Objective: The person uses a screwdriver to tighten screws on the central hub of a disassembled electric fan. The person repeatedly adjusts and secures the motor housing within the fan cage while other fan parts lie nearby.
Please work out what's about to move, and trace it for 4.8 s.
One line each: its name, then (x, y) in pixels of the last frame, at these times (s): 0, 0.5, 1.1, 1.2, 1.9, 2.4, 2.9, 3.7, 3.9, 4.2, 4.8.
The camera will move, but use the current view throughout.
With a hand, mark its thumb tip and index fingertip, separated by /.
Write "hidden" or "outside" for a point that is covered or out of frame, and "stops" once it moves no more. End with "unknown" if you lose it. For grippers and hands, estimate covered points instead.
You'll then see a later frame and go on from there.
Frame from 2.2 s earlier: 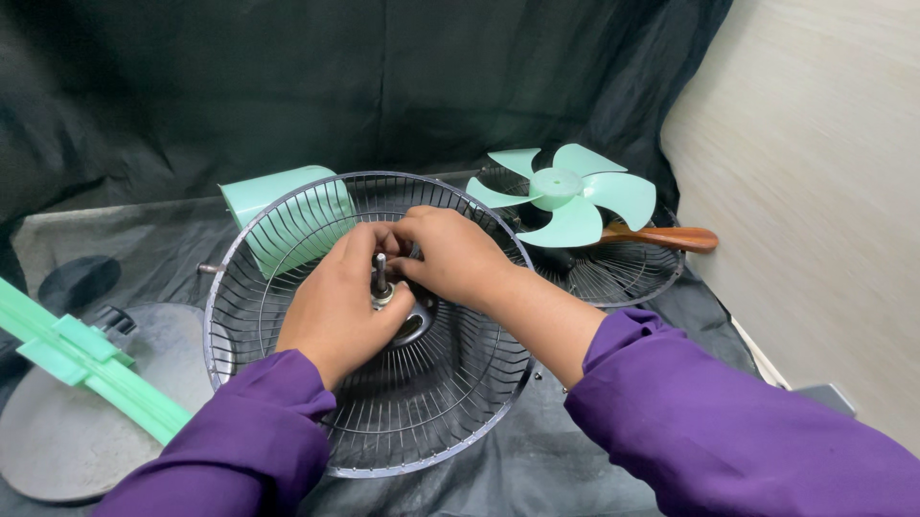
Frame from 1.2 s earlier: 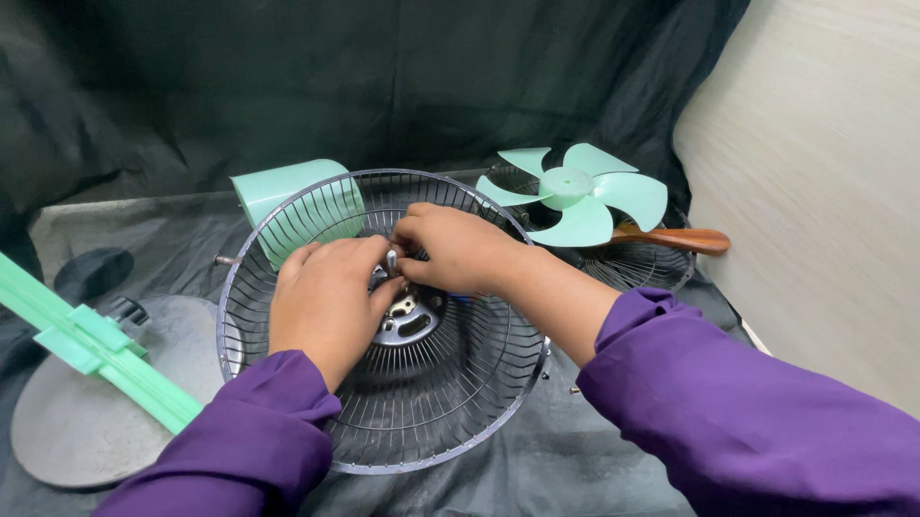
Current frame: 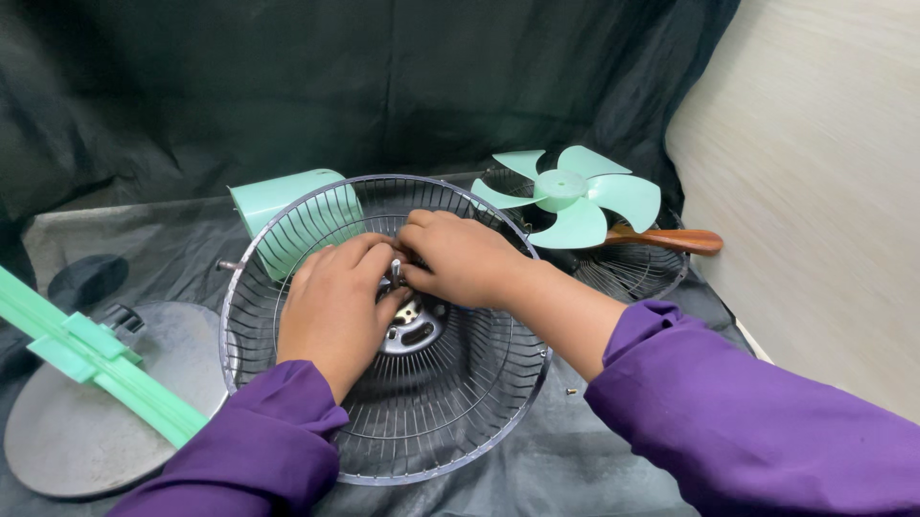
left hand: (402, 293)/(392, 261) (400, 288)/(388, 263) (401, 287)/(387, 263) (401, 286)/(388, 263) (403, 287)/(386, 267) (401, 290)/(384, 270) (401, 288)/(383, 269) (398, 285)/(385, 268) (402, 288)/(381, 276) (408, 282)/(390, 271) (403, 273)/(400, 255)
right hand: (405, 272)/(411, 258) (411, 270)/(406, 255) (407, 272)/(407, 257) (408, 272)/(405, 257) (405, 273)/(407, 255) (404, 269)/(409, 254) (405, 272)/(403, 257) (404, 274)/(412, 255) (417, 257)/(428, 242) (517, 198)/(512, 180) (506, 249)/(533, 235)

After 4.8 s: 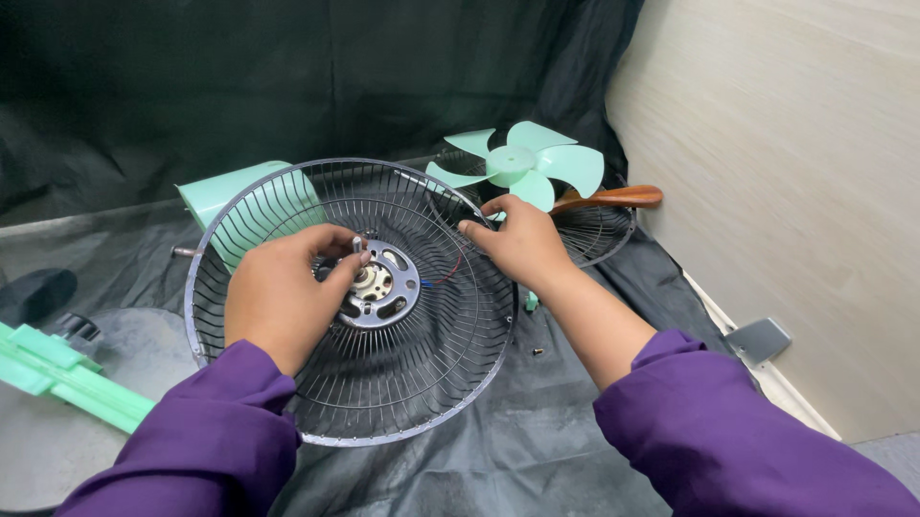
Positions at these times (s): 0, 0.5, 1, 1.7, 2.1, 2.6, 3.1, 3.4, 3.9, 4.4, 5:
black wire fan cage with motor hub: (359, 294) (361, 295) (355, 276) (359, 286) (360, 290) (357, 290) (343, 288) stops
left hand: (356, 258)/(352, 241) (358, 257)/(346, 247) (356, 260)/(349, 250) (353, 263)/(347, 254) (354, 266)/(348, 254) (350, 266)/(346, 252) (351, 266)/(344, 250) (353, 263)/(345, 251) (351, 264)/(343, 251) (381, 300)/(269, 230) (368, 294)/(323, 236)
right hand: (462, 228)/(488, 213) (491, 235)/(499, 228) (485, 230)/(488, 211) (353, 369)/(368, 311) (410, 352)/(365, 324) (376, 349)/(418, 249) (399, 310)/(369, 240) (396, 309)/(367, 242) (384, 324)/(370, 244) stops

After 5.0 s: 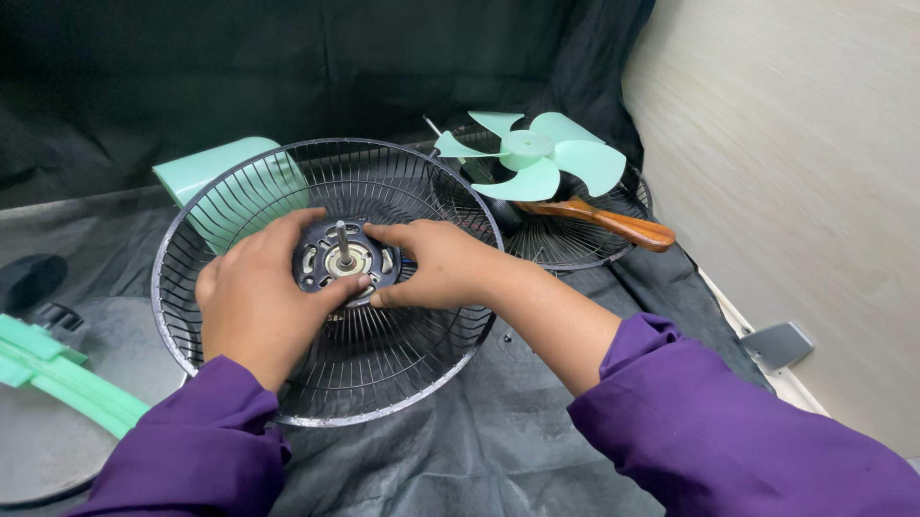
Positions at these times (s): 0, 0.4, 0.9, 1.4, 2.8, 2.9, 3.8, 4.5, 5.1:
left hand: (359, 282)/(314, 221) (339, 235)/(341, 222) (341, 236)/(340, 223) (344, 239)/(341, 226) (369, 291)/(294, 222) (372, 292)/(293, 223) (376, 306)/(306, 226) (365, 321)/(307, 218) (364, 319)/(306, 221)
right hand: (377, 308)/(364, 223) (375, 309)/(368, 226) (373, 309)/(366, 226) (371, 307)/(363, 224) (369, 267)/(349, 239) (376, 266)/(350, 237) (385, 237)/(374, 226) (345, 258)/(337, 236) (352, 256)/(338, 239)

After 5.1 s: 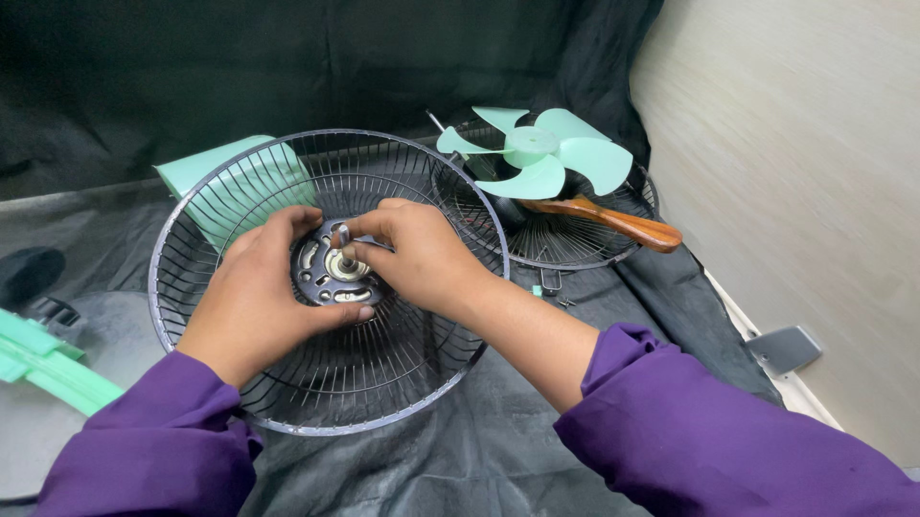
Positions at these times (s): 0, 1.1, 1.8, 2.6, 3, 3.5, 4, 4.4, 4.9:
left hand: (365, 316)/(308, 215) (367, 315)/(308, 221) (370, 312)/(302, 222) (372, 307)/(291, 210) (366, 304)/(283, 206) (368, 307)/(298, 206) (365, 304)/(303, 218) (366, 301)/(296, 224) (362, 305)/(328, 242)
right hand: (354, 253)/(340, 235) (377, 277)/(367, 259) (379, 285)/(369, 271) (379, 264)/(367, 252) (370, 267)/(360, 255) (368, 267)/(355, 264) (378, 272)/(370, 269) (379, 271)/(369, 263) (376, 291)/(358, 284)

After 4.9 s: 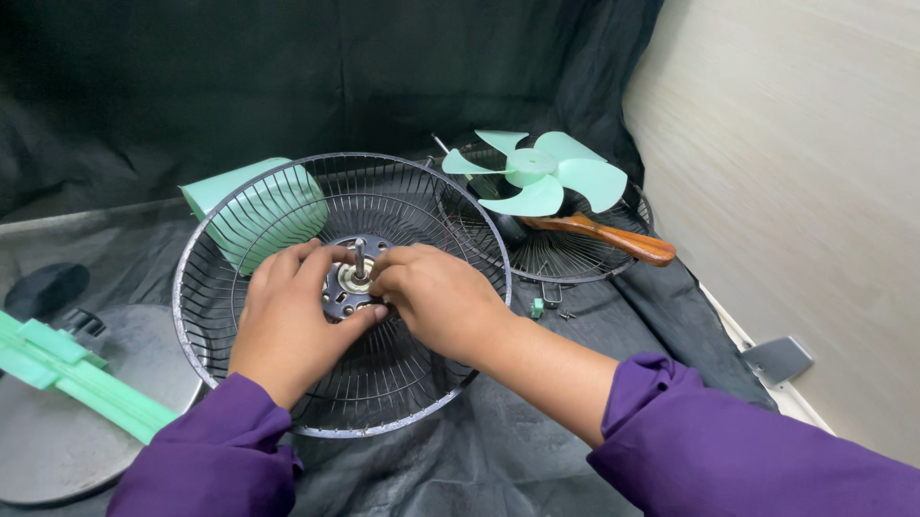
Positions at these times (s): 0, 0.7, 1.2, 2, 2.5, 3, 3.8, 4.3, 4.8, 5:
black-handled screwdriver: (493, 211) (493, 211) (493, 211) (454, 203) (478, 195) (406, 175) (290, 176) (375, 187) (387, 191) (370, 198)
mint green five-blade fan propeller: (530, 167) (530, 167) (527, 163) (518, 164) (536, 161) (549, 189) stops
left hand: (377, 316)/(345, 257) (382, 321)/(349, 267) (382, 315)/(352, 259) (379, 302)/(352, 274) (378, 301)/(351, 282) (378, 303)/(349, 289) (378, 301)/(372, 294) (372, 300)/(365, 289) (370, 295)/(367, 295) (374, 302)/(373, 297)
right hand: (390, 302)/(374, 296) (515, 228)/(490, 225) (510, 226)/(490, 209) (456, 237)/(454, 192) (499, 184)/(487, 167) (459, 201)/(464, 149) (445, 131)/(495, 55) (486, 130)/(527, 79) (491, 130)/(530, 72) (476, 136)/(518, 71)

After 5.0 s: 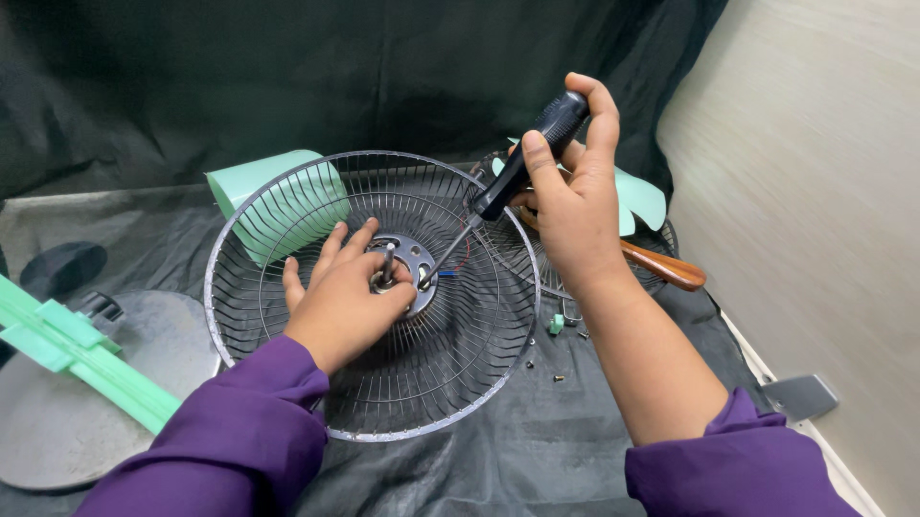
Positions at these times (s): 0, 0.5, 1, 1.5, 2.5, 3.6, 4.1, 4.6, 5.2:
black-handled screwdriver: (507, 181) (482, 185) (429, 190) (436, 185) (436, 189) (431, 203) (422, 200) (432, 197) (433, 200)
left hand: (406, 294)/(404, 289) (420, 309)/(397, 282) (420, 307)/(397, 286) (420, 308)/(397, 285) (420, 304)/(399, 282) (405, 297)/(394, 285) (400, 290)/(395, 282) (396, 291)/(390, 278) (395, 288)/(385, 271)
right hand: (529, 139)/(575, 79) (487, 147)/(542, 74) (429, 120)/(434, 62) (450, 89)/(450, 91) (439, 83)/(420, 69) (446, 126)/(423, 62) (427, 131)/(407, 72) (395, 135)/(420, 75) (439, 111)/(423, 81)

